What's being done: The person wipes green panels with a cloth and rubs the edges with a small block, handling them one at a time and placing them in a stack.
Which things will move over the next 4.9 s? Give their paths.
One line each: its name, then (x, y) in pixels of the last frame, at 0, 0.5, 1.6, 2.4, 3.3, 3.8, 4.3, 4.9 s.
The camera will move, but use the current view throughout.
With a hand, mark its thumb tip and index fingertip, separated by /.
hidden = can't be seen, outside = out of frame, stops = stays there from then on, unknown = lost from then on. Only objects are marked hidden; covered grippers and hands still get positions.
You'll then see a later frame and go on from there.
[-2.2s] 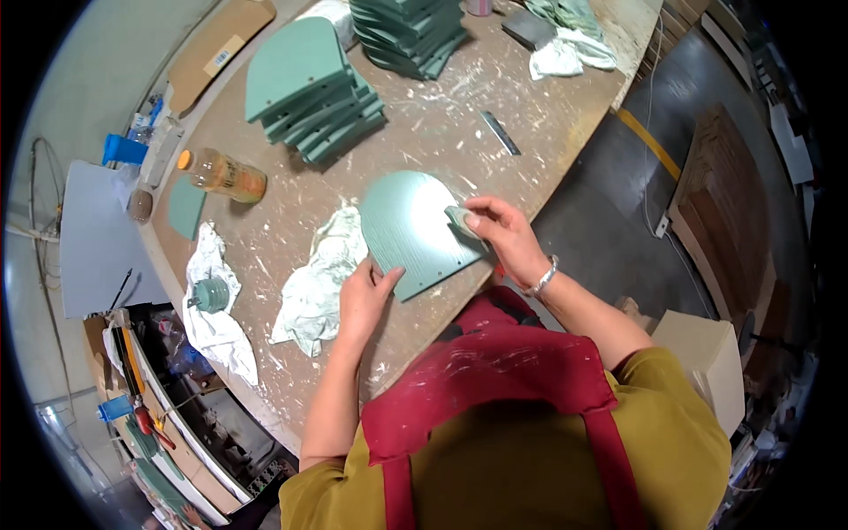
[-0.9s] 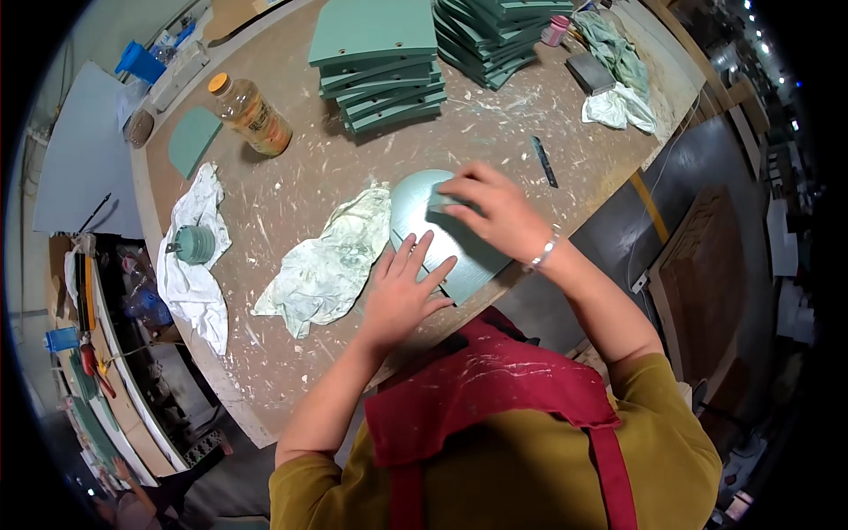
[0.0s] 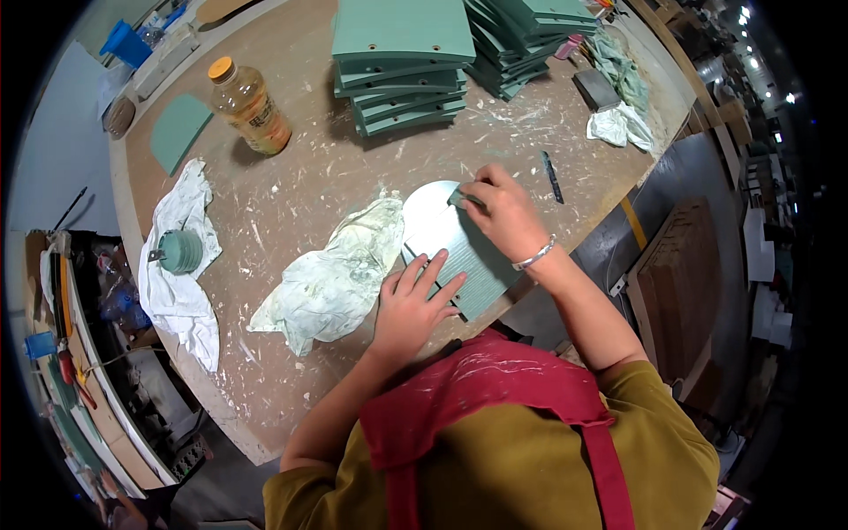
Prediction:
green arched panel: (465, 250) (471, 252) (481, 250) (486, 252) (490, 251) (481, 243) (477, 240) (463, 258)
small green-gray block: (460, 197) (489, 186) (535, 228) (509, 295) (464, 333) (479, 250) (477, 293) (416, 308)
green-stained white cloth: (333, 278) (333, 278) (333, 278) (333, 278) (333, 278) (330, 277) (334, 251) (334, 251)
left hand: (454, 313)/(462, 277) (447, 313)/(456, 277) (442, 308)/(454, 275) (437, 304)/(451, 270) (442, 291)/(453, 260) (359, 287)/(354, 255) (476, 236)/(488, 198) (467, 252)/(479, 211)
right hand: (467, 208)/(466, 198) (492, 193)/(493, 182) (533, 228)/(542, 222) (511, 308)/(517, 289) (467, 345)/(472, 324) (479, 260)/(479, 235) (481, 304)/(478, 283) (422, 325)/(416, 309)

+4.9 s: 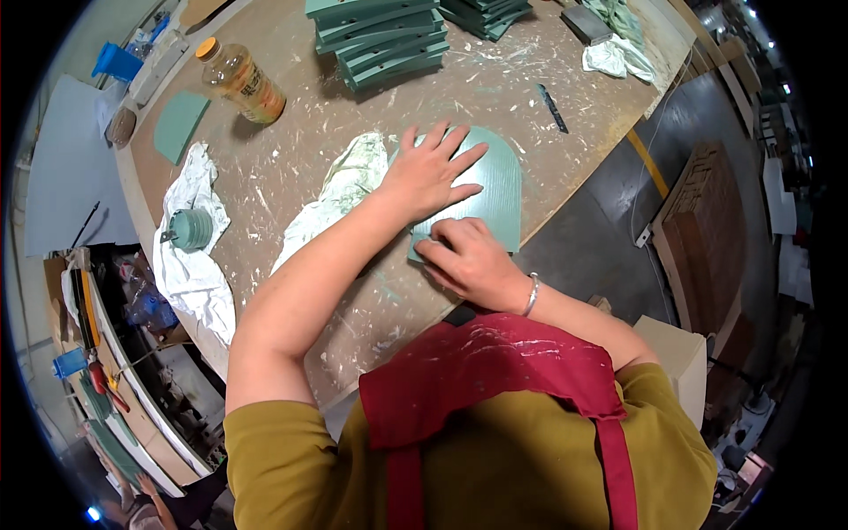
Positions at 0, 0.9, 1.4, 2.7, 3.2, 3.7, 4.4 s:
small green-gray block: (424, 248) (535, 246) (488, 170) (454, 256) (439, 254) (433, 262) (513, 238)
green-stained white cloth: (334, 200) (334, 200) (335, 229) (496, 212) (491, 188) (482, 211) (319, 158)
left hand: (473, 189)/(480, 147) (473, 181)/(478, 141) (342, 269)/(333, 232) (507, 225)/(515, 211) (511, 195)/(520, 180) (496, 245)/(517, 219) (377, 209)/(355, 176)
right hand: (433, 267)/(423, 248) (542, 263)/(540, 246) (501, 165)/(487, 158) (447, 274)/(438, 247) (438, 267)/(431, 240) (425, 275)/(418, 248) (515, 245)/(509, 228)

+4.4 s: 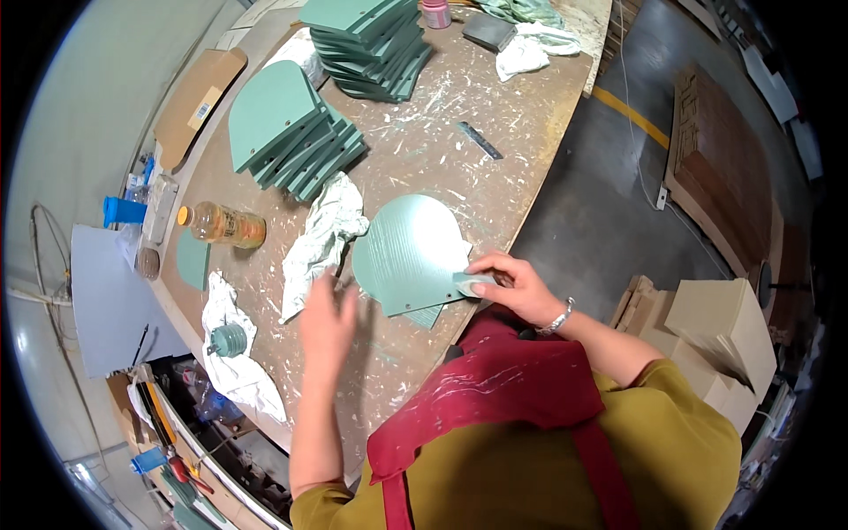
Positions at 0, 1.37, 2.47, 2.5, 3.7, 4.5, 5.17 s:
green arched panel: (417, 254) (424, 149) stops
small green-gray block: (472, 284) (431, 225) (359, 305) (355, 298) (357, 250) (378, 224) (462, 268)
left hand: (355, 294)/(332, 271) (445, 334)/(447, 303) (484, 337)/(470, 301) (484, 337)/(470, 302) (439, 301)/(414, 273) (438, 301)/(416, 270) (431, 300)/(410, 270)
right hand: (474, 290)/(467, 275) (436, 235)/(427, 220) (377, 298)/(370, 307) (370, 291)/(365, 298) (360, 256)/(357, 248) (378, 225)/(382, 215) (460, 272)/(470, 258)

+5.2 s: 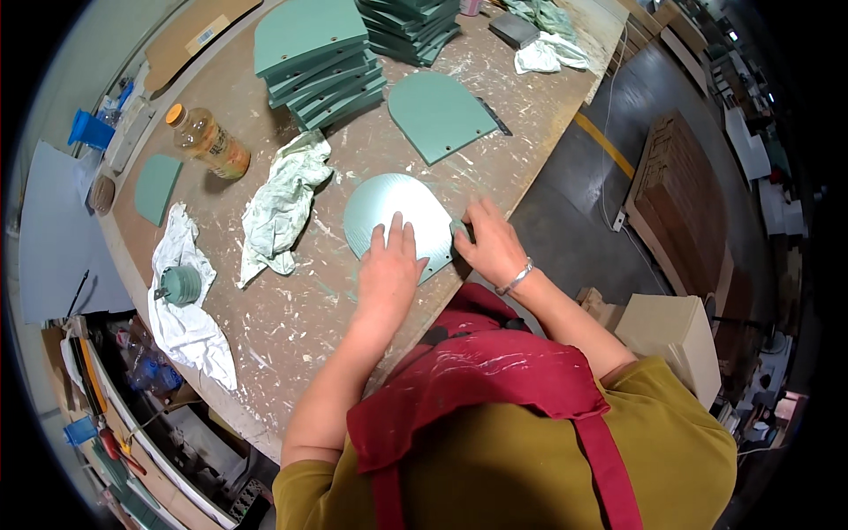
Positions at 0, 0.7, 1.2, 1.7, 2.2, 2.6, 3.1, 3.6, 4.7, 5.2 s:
green arched panel: (399, 229) (403, 236) (404, 235) (403, 235) (403, 235) (407, 234) (406, 242) (400, 249) (396, 262) (395, 241)
small green-gray block: (461, 231) (407, 303) (422, 283) (486, 209) (455, 141) (428, 190) (415, 278) (450, 199) (371, 247) (346, 263)
green-stained white cloth: (284, 203) (284, 203) (284, 203) (281, 195) (448, 265) (386, 278) (384, 171) (314, 181) stops
left hand: (421, 261)/(405, 226) (400, 252)/(405, 213) (400, 252)/(404, 212) (295, 233)/(280, 206) (449, 297)/(466, 272) (366, 300)/(362, 277) (362, 213)/(363, 185) (443, 304)/(427, 259) (374, 270)/(368, 264) (378, 266)/(368, 259)
right hand: (459, 233)/(470, 222) (416, 316)/(404, 305) (435, 300)/(421, 287) (492, 209)/(483, 200) (469, 132)/(456, 127) (438, 184)/(423, 179) (415, 285)/(402, 277) (455, 193)/(443, 187) (393, 247)/(374, 230) (369, 280)/(347, 267)

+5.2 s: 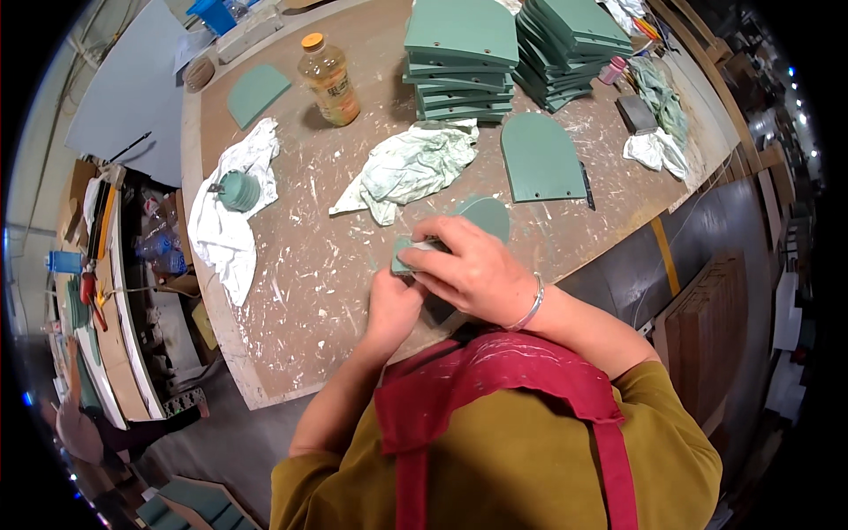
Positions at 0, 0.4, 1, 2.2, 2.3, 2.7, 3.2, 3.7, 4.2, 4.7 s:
green arched panel: (454, 252) (446, 259) (434, 260) (417, 223) (418, 221) (423, 193) (440, 232) (466, 226) (466, 222) (452, 224)
small green-gray block: (412, 252) (487, 189) (505, 223) (511, 194) (511, 207) (441, 314) (521, 240) (498, 284) (491, 284) (556, 244)
left hand: (430, 266)/(423, 256) (418, 266)/(419, 257) (397, 267)/(398, 257) (366, 220)/(388, 212) (369, 220)/(393, 214) (377, 204)/(395, 197) (404, 251)/(409, 241) (442, 237)/(445, 224) (443, 239)/(442, 222) (428, 245)/(425, 225)
right hand: (424, 276)/(413, 256) (490, 205)/(488, 185) (501, 226)/(503, 219) (510, 208)/(509, 182) (505, 224)/(506, 199) (450, 326)/(442, 307) (527, 251)/(521, 235) (502, 302)/(500, 281) (506, 301)/(493, 284) (563, 257)/(558, 242)

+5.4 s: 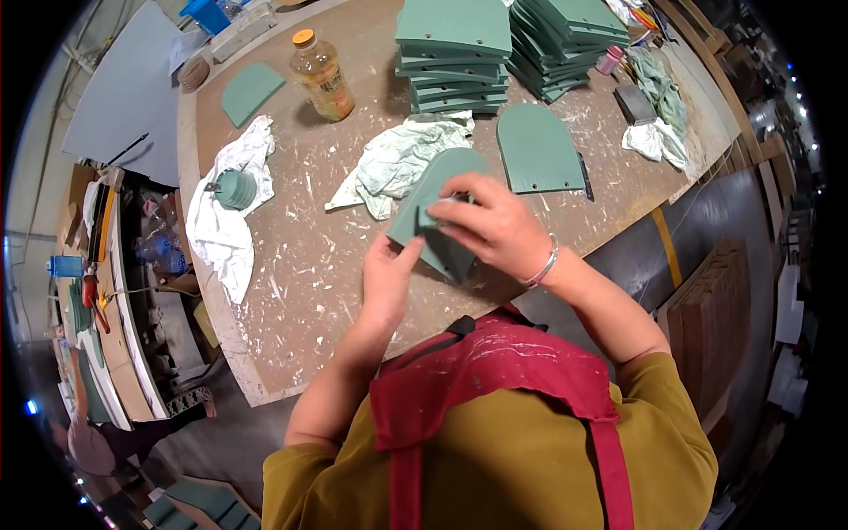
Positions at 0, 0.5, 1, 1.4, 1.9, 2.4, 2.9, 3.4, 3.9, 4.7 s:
green arched panel: (441, 216) (449, 237) (445, 247) (444, 252) (418, 245) (329, 292) (314, 302) (359, 272) (359, 272) (368, 274)
small green-gray block: (433, 216) (453, 163) (453, 173) (473, 165) (478, 151) (312, 201) (254, 217) (254, 217) (254, 217) hidden
green-stained white cloth: (398, 163) (398, 163) (398, 163) (398, 163) (398, 163) (398, 163) (398, 163) (398, 163) (398, 163) (425, 219)
left hand: (420, 237)/(411, 214) (413, 246)/(412, 231) (407, 254)/(405, 238) (399, 259)/(400, 246) (395, 284)/(390, 255) (328, 338)/(315, 313) (304, 336)/(298, 313) (224, 248)/(226, 248) (226, 175)/(218, 163) (335, 306)/(306, 287)
right hand: (448, 230)/(440, 212) (462, 181)/(450, 167) (460, 188)/(453, 171) (478, 177)/(471, 164) (481, 165)/(476, 148) (321, 193)/(322, 192) (326, 183)/(318, 161) (424, 206)/(414, 187) (439, 223)/(431, 209) (414, 237)/(407, 206)

